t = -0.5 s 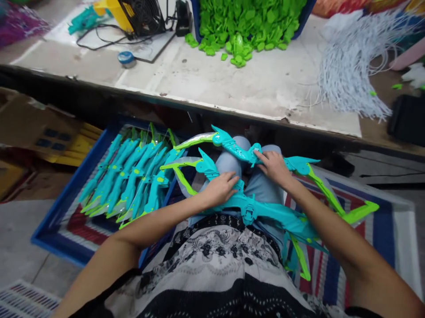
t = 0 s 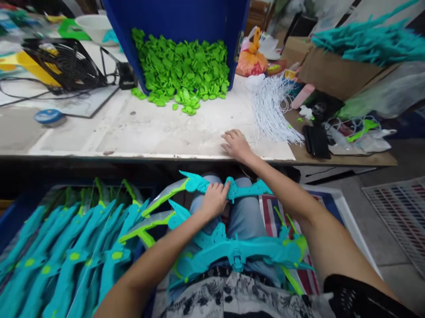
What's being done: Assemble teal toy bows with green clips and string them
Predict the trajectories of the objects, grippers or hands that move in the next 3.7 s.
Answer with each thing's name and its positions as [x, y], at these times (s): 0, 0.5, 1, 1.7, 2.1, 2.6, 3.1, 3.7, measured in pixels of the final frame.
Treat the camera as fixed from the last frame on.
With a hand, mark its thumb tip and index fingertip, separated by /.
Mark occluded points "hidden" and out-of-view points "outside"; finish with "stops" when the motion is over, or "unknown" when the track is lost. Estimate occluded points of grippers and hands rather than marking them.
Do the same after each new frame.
teal toy bow with green tips: [230, 189] [225, 182] [225, 182] [225, 191] [233, 187] stops
handful of green clips: [188, 104] [188, 104] [204, 124] [215, 127] stops
small green clip: hidden hidden hidden [228, 144] [236, 147] [238, 171] [234, 184] [233, 183]
left hand: [228, 201]/[230, 183] [152, 98]/[136, 93] [202, 118]/[197, 111] [226, 188]/[221, 183] [235, 182]/[229, 178] [235, 173]/[231, 179] [239, 180]/[231, 181] [237, 178]/[233, 175]
right hand: [221, 145]/[219, 138] [209, 90]/[215, 86] [205, 115]/[203, 112] [228, 146]/[225, 141] [233, 146]/[237, 144] [236, 174]/[235, 167] [232, 186]/[232, 176] [250, 154]/[248, 148]

